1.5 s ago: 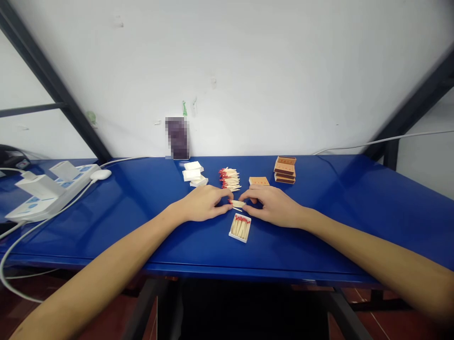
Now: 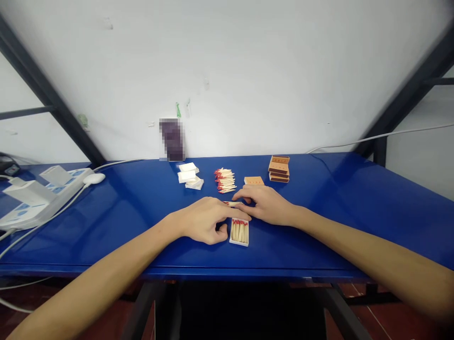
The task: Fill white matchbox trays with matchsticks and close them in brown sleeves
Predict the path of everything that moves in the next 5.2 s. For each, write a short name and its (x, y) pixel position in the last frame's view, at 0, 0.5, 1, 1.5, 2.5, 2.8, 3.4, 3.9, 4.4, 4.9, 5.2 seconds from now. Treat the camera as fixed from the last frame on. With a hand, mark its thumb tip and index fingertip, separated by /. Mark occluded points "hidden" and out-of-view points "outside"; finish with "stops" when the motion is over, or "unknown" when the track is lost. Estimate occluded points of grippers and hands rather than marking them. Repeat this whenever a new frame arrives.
white matchbox tray with matches: (240, 232) (247, 232) (239, 218) (230, 211) (237, 215) (237, 216) (237, 216) (239, 216) (238, 214) stops
small bunch of red-tipped matchsticks: (232, 203) (242, 204) (239, 200) (237, 203) (236, 211) (236, 213) (236, 215) hidden hidden hidden hidden
left hand: (222, 228)/(249, 224) (234, 236)/(240, 223) (233, 227)/(230, 213) (232, 226)/(221, 211) (231, 216)/(227, 213) (229, 211)/(226, 213) (234, 212)/(226, 214) (230, 212)/(231, 208) (229, 223)/(230, 214) stops
right hand: (235, 205)/(234, 203) (239, 207)/(242, 208) (240, 201)/(241, 204) (239, 205)/(238, 207) (240, 212)/(239, 215) (240, 215)/(240, 218) (240, 215)/(241, 218) (242, 201)/(244, 208) (241, 198)/(240, 201) (240, 202)/(239, 203) (243, 199)/(244, 204)

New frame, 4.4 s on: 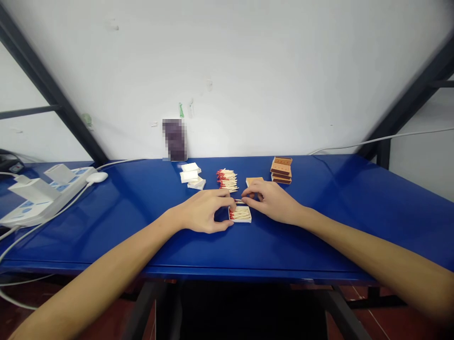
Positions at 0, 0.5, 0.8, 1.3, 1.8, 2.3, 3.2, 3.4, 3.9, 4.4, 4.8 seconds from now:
right hand: (243, 199)/(242, 201) (242, 202)/(241, 204) (245, 200)/(246, 204) (251, 200)/(253, 206) (244, 200)/(244, 205) (246, 203)/(245, 202) (244, 205)/(248, 207) (243, 212)/(244, 214) (246, 208)/(241, 210) (246, 206)/(256, 212) (246, 200)/(248, 205)

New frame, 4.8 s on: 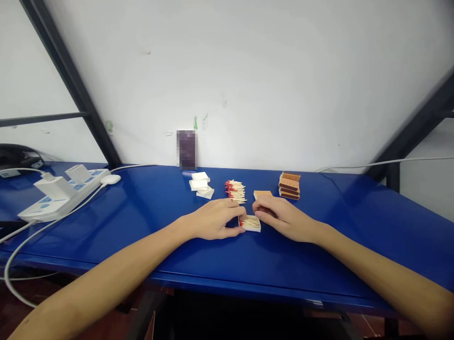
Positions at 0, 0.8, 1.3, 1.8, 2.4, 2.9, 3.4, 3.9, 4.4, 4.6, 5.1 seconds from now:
white matchbox tray with matches: (250, 223) (246, 216) (244, 214) (244, 216) (239, 231) hidden hidden hidden hidden hidden hidden
brown matchbox sleeve: (263, 195) (265, 205) (262, 215) (260, 215) (249, 229) (253, 229) (258, 222) (264, 194) (258, 184) stops
empty white matchbox tray: (199, 185) (199, 185) (199, 185) (199, 185) (199, 185) (199, 185) (199, 185) (201, 184) (203, 185) (207, 190) (221, 206)
left hand: (244, 231)/(242, 224) (240, 222)/(248, 210) (238, 219)/(245, 206) (242, 226)/(247, 211) (246, 252)/(227, 223) (244, 237)/(234, 227) (241, 227)/(235, 223) (211, 183)/(211, 180) (210, 188)/(206, 191) (211, 186)/(208, 188) (245, 216)/(242, 216)
right hand: (256, 212)/(257, 218) (264, 210)/(254, 198) (262, 222)/(248, 208) (256, 225)/(247, 208) (252, 239)/(237, 224) (252, 239)/(243, 225) (263, 229)/(251, 220) (272, 198)/(262, 194) (263, 209)/(252, 204) stops

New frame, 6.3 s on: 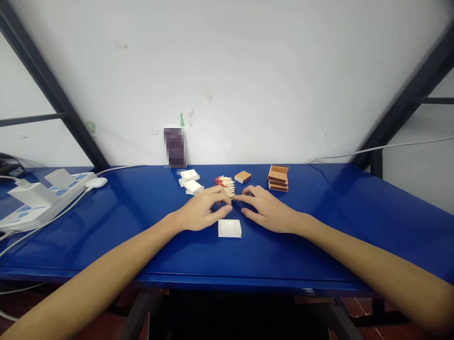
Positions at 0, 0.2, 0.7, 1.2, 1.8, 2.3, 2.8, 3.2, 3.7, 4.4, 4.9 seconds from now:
left hand: (230, 206)/(230, 209) (217, 199)/(219, 201) (216, 193)/(220, 196) (220, 198)/(219, 206) (220, 200)/(222, 207) (220, 203)/(227, 202) (219, 203)/(228, 201) (220, 202)/(228, 199) (220, 203)/(226, 199) (220, 203)/(227, 201) (219, 203)/(225, 204)

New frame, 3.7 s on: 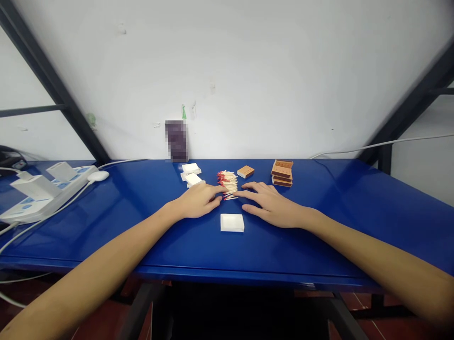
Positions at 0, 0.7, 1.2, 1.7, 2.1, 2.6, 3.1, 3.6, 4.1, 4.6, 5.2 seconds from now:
empty white matchbox tray: (232, 223) (232, 223) (232, 223) (232, 223) (232, 223) (232, 223) (230, 211) (236, 226) (237, 225) (236, 231) (236, 231)
left hand: (221, 197)/(228, 194) (221, 198)/(229, 196) (221, 198)/(227, 199) (220, 198)/(228, 195) (221, 197)/(226, 197) (222, 196)/(227, 198) (227, 206)/(227, 201) (222, 201)/(227, 201) (217, 193)/(222, 191) (219, 196)/(225, 193) (220, 196)/(226, 186)
right hand: (244, 206)/(232, 195) (243, 207)/(231, 195) (242, 207)/(232, 194) (243, 207)/(232, 196) (243, 208)/(233, 195) (243, 207)/(233, 196) (243, 206)/(234, 197) (245, 203)/(236, 198) (245, 227)/(245, 220) (253, 219)/(250, 213) (236, 204)/(238, 205)

